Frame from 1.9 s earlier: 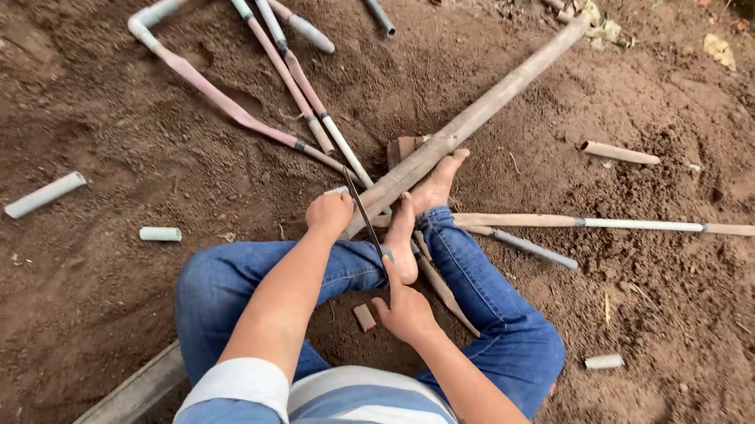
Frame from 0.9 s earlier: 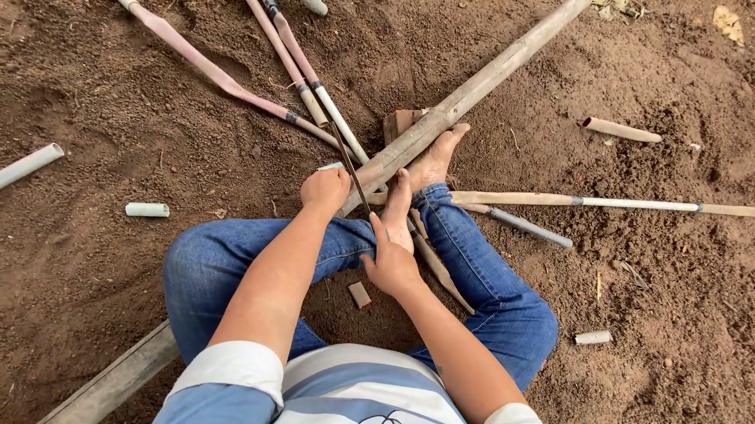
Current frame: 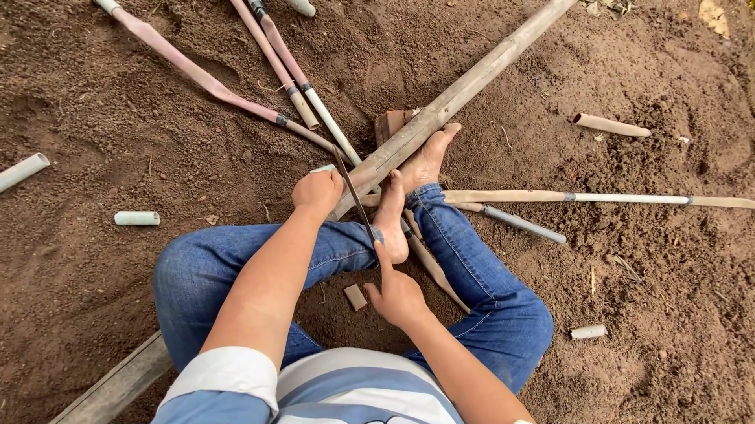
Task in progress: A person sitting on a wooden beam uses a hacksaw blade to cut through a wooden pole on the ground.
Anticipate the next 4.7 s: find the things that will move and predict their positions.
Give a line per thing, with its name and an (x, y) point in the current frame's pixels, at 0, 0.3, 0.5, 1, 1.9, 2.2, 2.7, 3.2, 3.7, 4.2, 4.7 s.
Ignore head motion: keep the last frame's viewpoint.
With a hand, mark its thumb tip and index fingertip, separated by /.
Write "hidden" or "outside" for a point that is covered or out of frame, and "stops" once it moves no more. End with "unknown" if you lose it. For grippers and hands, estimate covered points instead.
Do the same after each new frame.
hacksaw blade: (357, 203) (350, 183) (359, 201) (360, 200) (351, 181) (359, 201) (355, 194) (355, 194) (354, 180) (358, 186) (362, 193)
right hand: (369, 285)/(377, 244) (362, 267)/(372, 223) (372, 285)/(382, 244) (371, 282)/(380, 241) (361, 266)/(374, 219) (368, 283)/(380, 240) (363, 275)/(374, 231) (360, 263)/(369, 219) (368, 257)/(380, 212) (371, 264)/(381, 220) (373, 272)/(385, 228)

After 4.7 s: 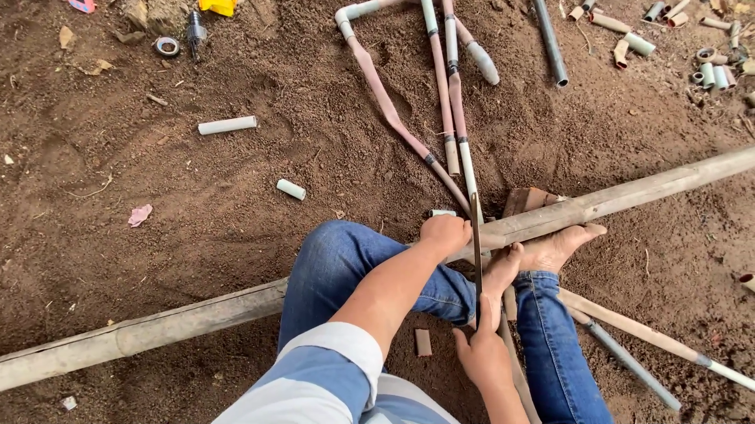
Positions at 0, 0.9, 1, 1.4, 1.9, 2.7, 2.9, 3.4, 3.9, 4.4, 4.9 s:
right hand: (457, 332)/(485, 296) (452, 327)/(479, 290) (451, 342)/(479, 307) (452, 316)/(480, 283) (459, 312)/(490, 276) (452, 346)/(480, 309) (453, 336)/(481, 299) (452, 341)/(480, 308) (451, 342)/(479, 308) (451, 332)/(480, 297) (458, 321)/(513, 277)

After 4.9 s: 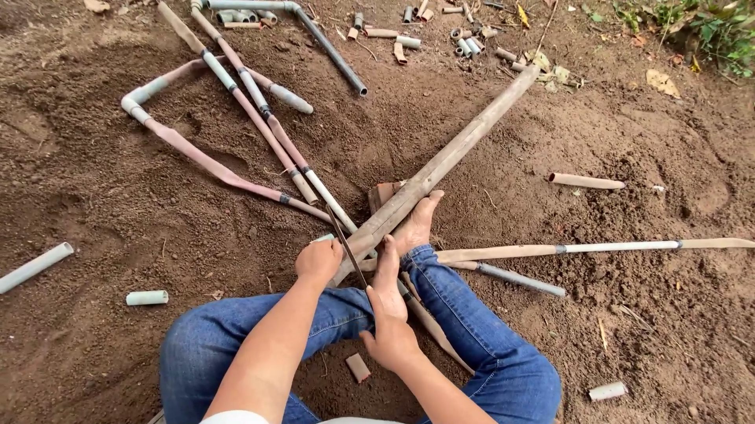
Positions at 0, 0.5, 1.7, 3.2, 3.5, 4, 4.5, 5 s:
right hand: (361, 327)/(379, 265) (360, 332)/(367, 286) (363, 341)/(368, 295) (359, 327)/(363, 284) (367, 341)/(373, 297) (367, 346)/(375, 299) (371, 350)/(379, 305) (369, 346)/(377, 298)

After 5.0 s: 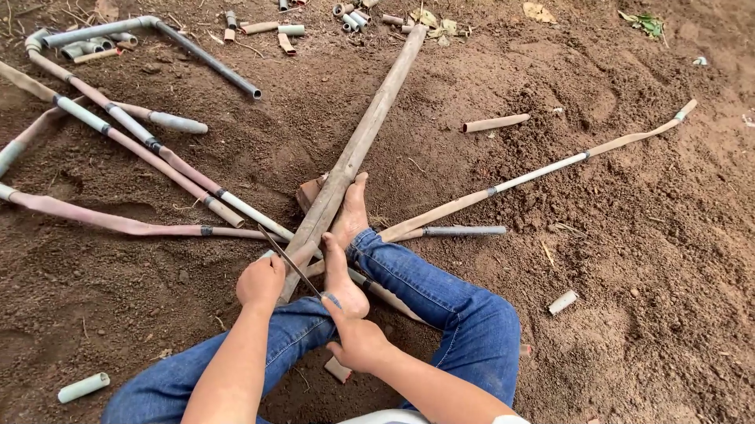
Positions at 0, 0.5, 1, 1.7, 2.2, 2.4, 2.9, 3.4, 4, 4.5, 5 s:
right hand: (330, 346)/(326, 297) (319, 336)/(336, 258) (318, 336)/(314, 288) (324, 345)/(324, 294) (320, 336)/(316, 286) (338, 348)/(336, 303) (329, 349)/(326, 300) (333, 347)/(329, 300) (340, 357)/(336, 309) (330, 347)/(327, 299) (311, 331)/(313, 278)

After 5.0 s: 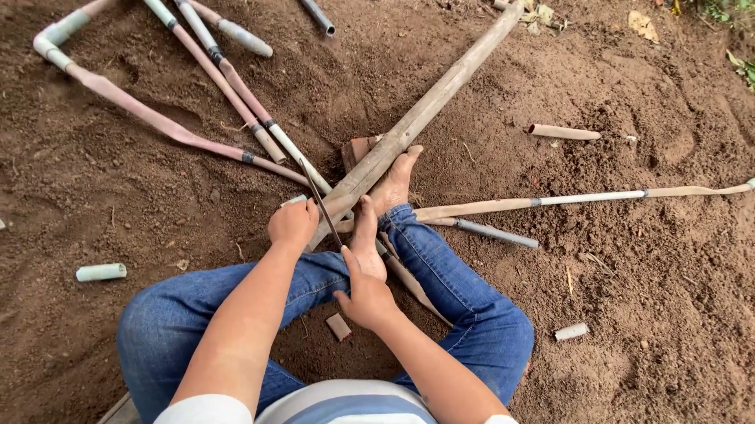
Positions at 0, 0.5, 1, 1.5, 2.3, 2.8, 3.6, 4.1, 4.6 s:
right hand: (332, 285)/(346, 235) (332, 288)/(345, 236) (339, 296)/(350, 246) (332, 294)/(347, 236) (333, 291)/(347, 242) (330, 287)/(343, 235) (342, 303)/(353, 258) (332, 291)/(345, 235) (339, 304)/(351, 255)

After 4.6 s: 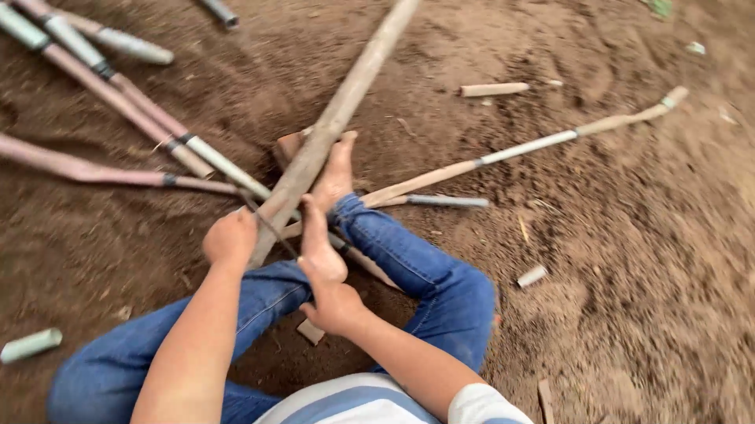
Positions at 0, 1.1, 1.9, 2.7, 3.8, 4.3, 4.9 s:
hacksaw blade: (275, 232) (316, 227) (308, 223) (299, 227) (277, 247) stops
short pinkish-brown pipe piece: (267, 224) (264, 231) (288, 221) (275, 218) (264, 227) stops
left hand: (244, 212)/(245, 232) (257, 226)/(259, 242) (276, 242)/(277, 218) (271, 232)/(268, 215) (243, 222)/(238, 239) (244, 218)/(241, 237) (239, 219)/(246, 241)
right hand: (299, 313)/(301, 260) (339, 300)/(352, 256) (347, 290)/(345, 269) (342, 292)/(340, 267) (326, 296)/(314, 267) (327, 301)/(313, 271) (324, 305)/(308, 273)

